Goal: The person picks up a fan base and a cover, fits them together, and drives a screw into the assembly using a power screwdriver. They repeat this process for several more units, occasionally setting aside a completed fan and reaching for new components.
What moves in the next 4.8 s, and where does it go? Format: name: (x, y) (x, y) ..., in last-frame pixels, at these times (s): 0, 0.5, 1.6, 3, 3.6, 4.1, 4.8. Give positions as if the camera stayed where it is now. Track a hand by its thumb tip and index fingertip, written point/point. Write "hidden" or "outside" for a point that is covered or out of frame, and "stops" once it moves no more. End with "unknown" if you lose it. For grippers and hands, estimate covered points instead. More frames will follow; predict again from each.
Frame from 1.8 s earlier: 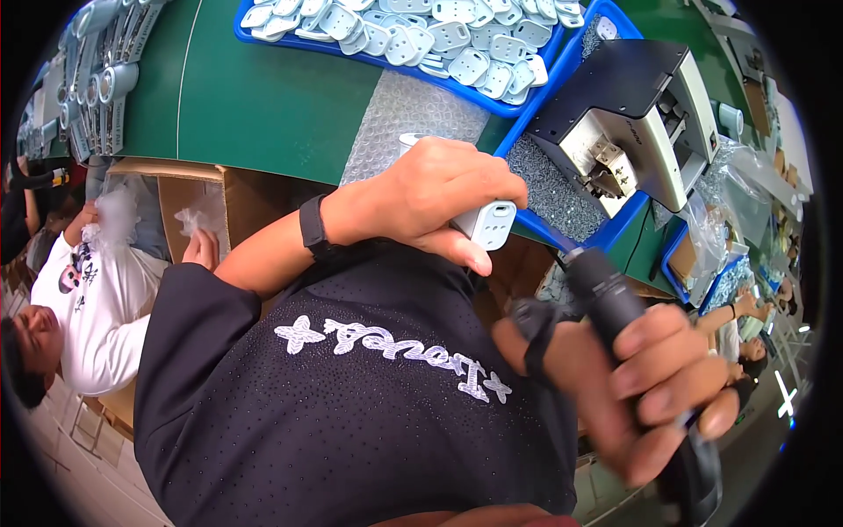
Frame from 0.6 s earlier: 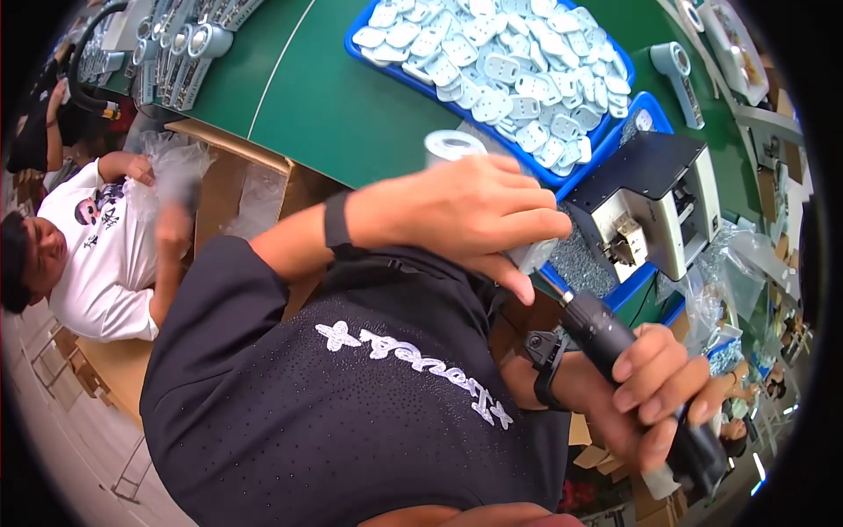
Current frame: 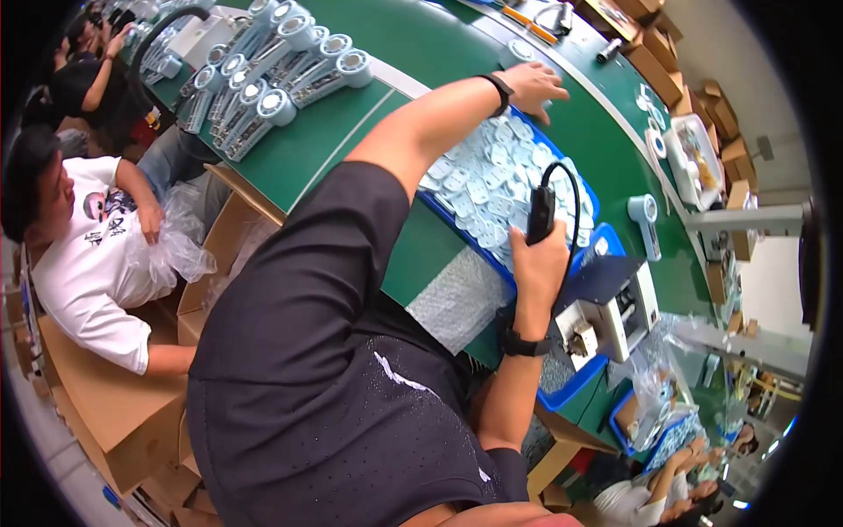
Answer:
black power screwdriver: (539, 224) (579, 261) (549, 347) (624, 377) (591, 399) (626, 369) (604, 391)
light blue handheld fan body: (529, 69) (658, 287) stops
light blue handheld fan body: hidden (226, 65) (490, 329) (490, 336) stops
small light blue fan cover: hidden hidden (495, 320) (515, 347) (521, 353) stops
left hand: (548, 115)/(559, 100) (272, 49)/(235, 47) (494, 345)/(506, 307) (526, 330)/(519, 337) (532, 335)/(522, 341) stops
right hand: (517, 229)/(546, 227) (559, 240)/(581, 235) (523, 337)/(537, 322) (646, 381)/(655, 360) (632, 451)/(650, 410) (660, 386)/(658, 360) (638, 445)/(659, 398)

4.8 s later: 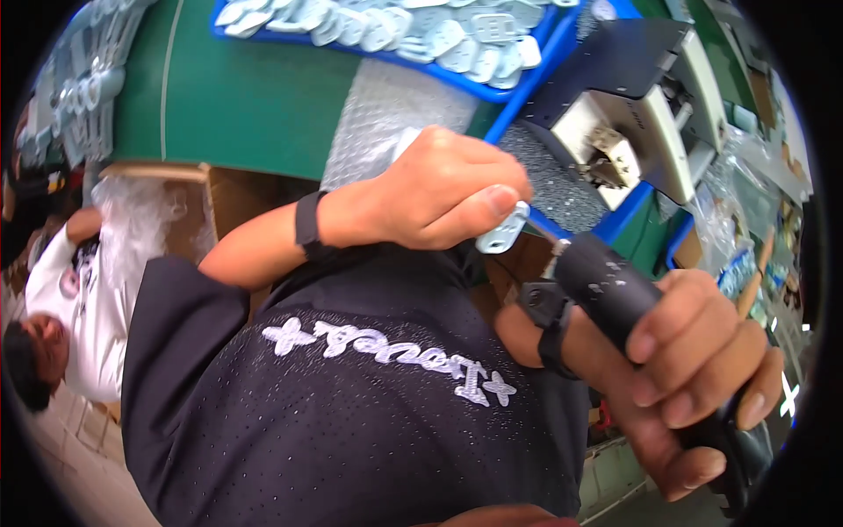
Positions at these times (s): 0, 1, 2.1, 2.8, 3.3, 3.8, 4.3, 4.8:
black power screwdriver: (652, 345) (585, 310) outside outside (556, 181) (538, 212) (497, 225) (566, 232)
light blue handheld fan body: (461, 191) outside hidden hidden hidden hidden hidden hidden
light blue handheld fan body: hidden hidden (106, 107) (226, 148) (406, 181) (403, 194) (389, 187) (396, 184)
small light blue fan cover: (503, 228) outside hidden hidden hidden hidden hidden hidden
small light blue fan cover: hidden hidden hidden (410, 53) (446, 194) (426, 201) (400, 199) (412, 198)
right hand: (666, 508)/(743, 417) (558, 302)/(606, 252) (402, 23)/outside (420, 27)/outside (463, 175)/(530, 123) (436, 192)/(516, 139) (409, 202)/(493, 156) (535, 217)/(571, 225)

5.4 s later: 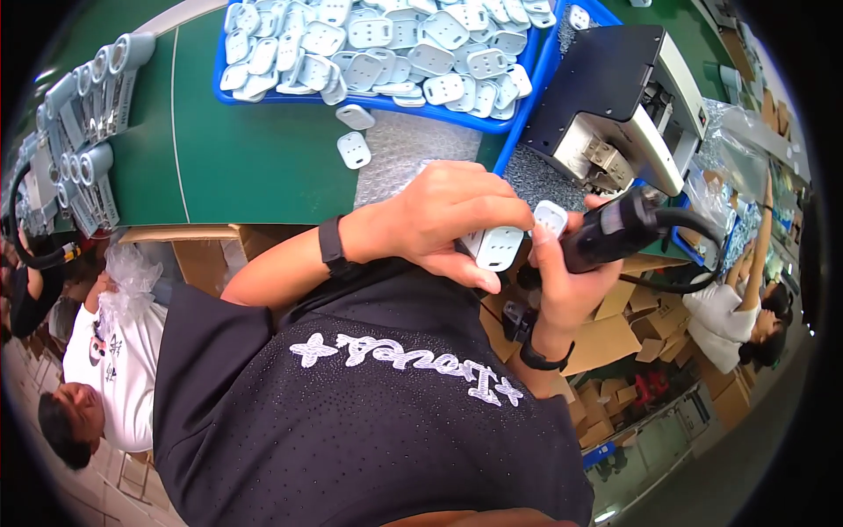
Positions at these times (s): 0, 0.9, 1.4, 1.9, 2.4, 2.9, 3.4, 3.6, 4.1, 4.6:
black power screwdriver: (599, 236) (692, 240) (684, 263) (633, 353) (654, 350) (656, 362) (652, 334) (654, 337) (652, 344) (657, 351)
light blue handheld fan body: (472, 232) (482, 233) (488, 229) (492, 231) (492, 230) (497, 232) (496, 234) (498, 236) (499, 228) (438, 214)
small light blue fan cover: (499, 248) (508, 243) (516, 241) (524, 246) (524, 242) (528, 243) (526, 245) (530, 247) (532, 243) (516, 249)
small light blue fan cover: (549, 219) (456, 104) stops
left hand: (491, 298)/(517, 217) (502, 292)/(530, 212) (514, 293)/(535, 213) (520, 293)/(543, 216) (520, 297)/(544, 216) (522, 292)/(543, 215) (523, 295)/(542, 219) (526, 294)/(544, 219) (533, 290)/(554, 217) (490, 236)/(514, 210)
right hand: (543, 224)/(592, 196) (728, 324)/(738, 225) (722, 333)/(735, 236) (666, 500)/(742, 413) (680, 480)/(745, 385) (690, 471)/(737, 375) (666, 432)/(754, 361) (698, 483)/(765, 378) (664, 475)/(723, 389) (686, 422)/(720, 332)

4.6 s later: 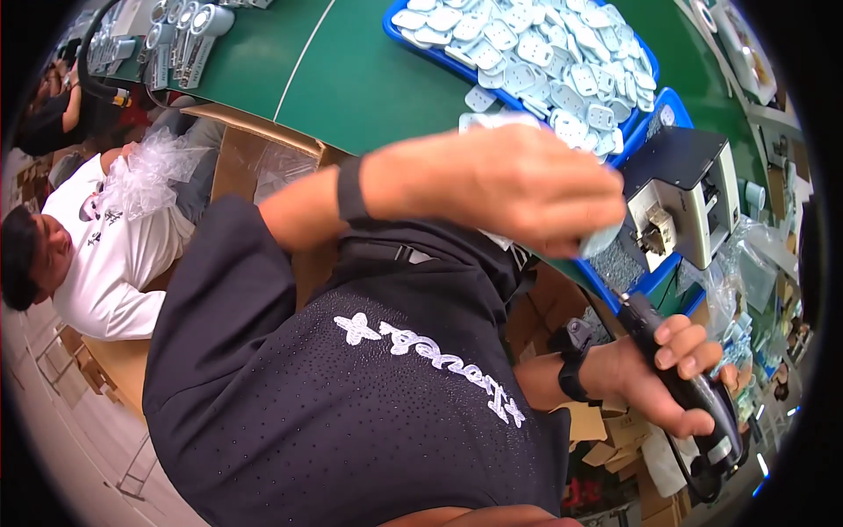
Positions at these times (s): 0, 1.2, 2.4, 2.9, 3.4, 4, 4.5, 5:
black power screwdriver: (678, 375) (468, 109) (653, 257) (662, 292) (663, 267) (652, 277) (715, 288) (692, 312)
light blue handheld fan body: (547, 191) outside hidden hidden hidden hidden hidden hidden
light blue handheld fan body: hidden (200, 17) (600, 221) (608, 221) (570, 235) (574, 222) stops
small light blue fan cover: (472, 124) hidden (537, 259) (557, 271) (557, 269) (548, 255) (563, 259) (578, 267)
left hand: (578, 227)/(613, 201) outside (588, 298)/(626, 205) (607, 291)/(623, 210) (597, 288)/(594, 229) (603, 233)/(588, 230) (610, 234)/(598, 227) (613, 244)/(605, 232)
right hand: (697, 445)/(733, 360) (470, 134)/(492, 109) (602, 251)/(635, 221) (624, 260)/(653, 244) (609, 237)/(647, 221) (615, 241)/(648, 234) (729, 281)/(741, 262) (736, 383)/(759, 329)

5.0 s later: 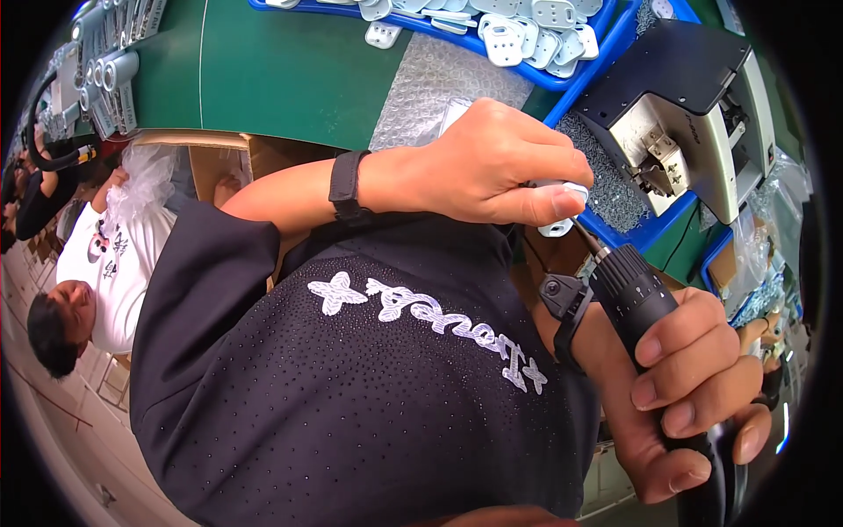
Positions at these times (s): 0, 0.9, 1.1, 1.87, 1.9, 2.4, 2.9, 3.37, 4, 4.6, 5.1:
black power screwdriver: (661, 362) (710, 335) (720, 294) (680, 336) (681, 335) (701, 348) (669, 221) (547, 32) (571, 102) (616, 198) (727, 309)
light blue handheld fan body: (514, 171) (517, 169) (511, 171) (507, 168) (506, 167) (513, 179) outside hidden hidden hidden hidden
light blue handheld fan body: outside outside outside outside outside outside outside outside outside (500, 174) (523, 180)
small light blue fan cover: hidden hidden hidden hidden hidden hidden hidden hidden (504, 100) (533, 208) (546, 202)
left hand: (572, 212)/(574, 182) (574, 214)/(572, 179) (565, 214)/(566, 179) (556, 220)/(560, 178) (556, 222)/(561, 178) (556, 259)/(591, 172) unknown
right hand: (667, 505)/(738, 452) (750, 388)/(768, 345) (753, 308)/(769, 276) (706, 470)/(766, 399) (706, 470)/(766, 398) (733, 423)/(771, 370) (617, 164)/(671, 146) (516, 44)/(564, 18) (509, 101)/(590, 33) (539, 202)/(602, 123) (746, 343)/(775, 316)

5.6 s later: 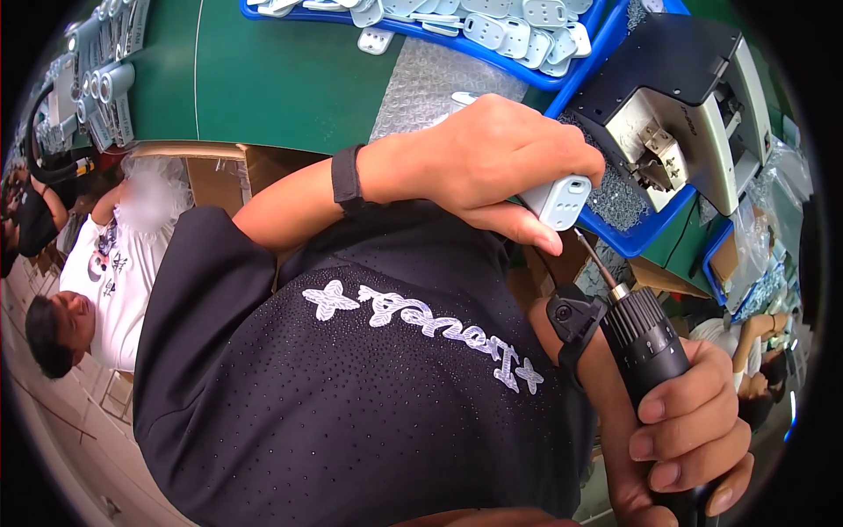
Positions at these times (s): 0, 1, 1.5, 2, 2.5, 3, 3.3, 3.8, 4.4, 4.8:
black power screwdriver: (661, 389) (737, 300) (639, 391) (669, 387) (619, 100) (527, 14) (517, 16) (575, 48) (562, 84) (554, 88)
light blue handheld fan body: (533, 178) (535, 182) (522, 175) (520, 173) outside hidden hidden hidden hidden hidden
light blue handheld fan body: (123, 13) (123, 13) (123, 13) (123, 13) (123, 13) (123, 13) (123, 13) (120, 24) outside outside
small light blue fan cover: hidden hidden hidden hidden hidden hidden (482, 33) (502, 40) (496, 79) (489, 83)
left hand: (550, 256)/(589, 175) (548, 265)/(590, 177) (538, 254)/(579, 164) (549, 252)/(583, 156) unknown

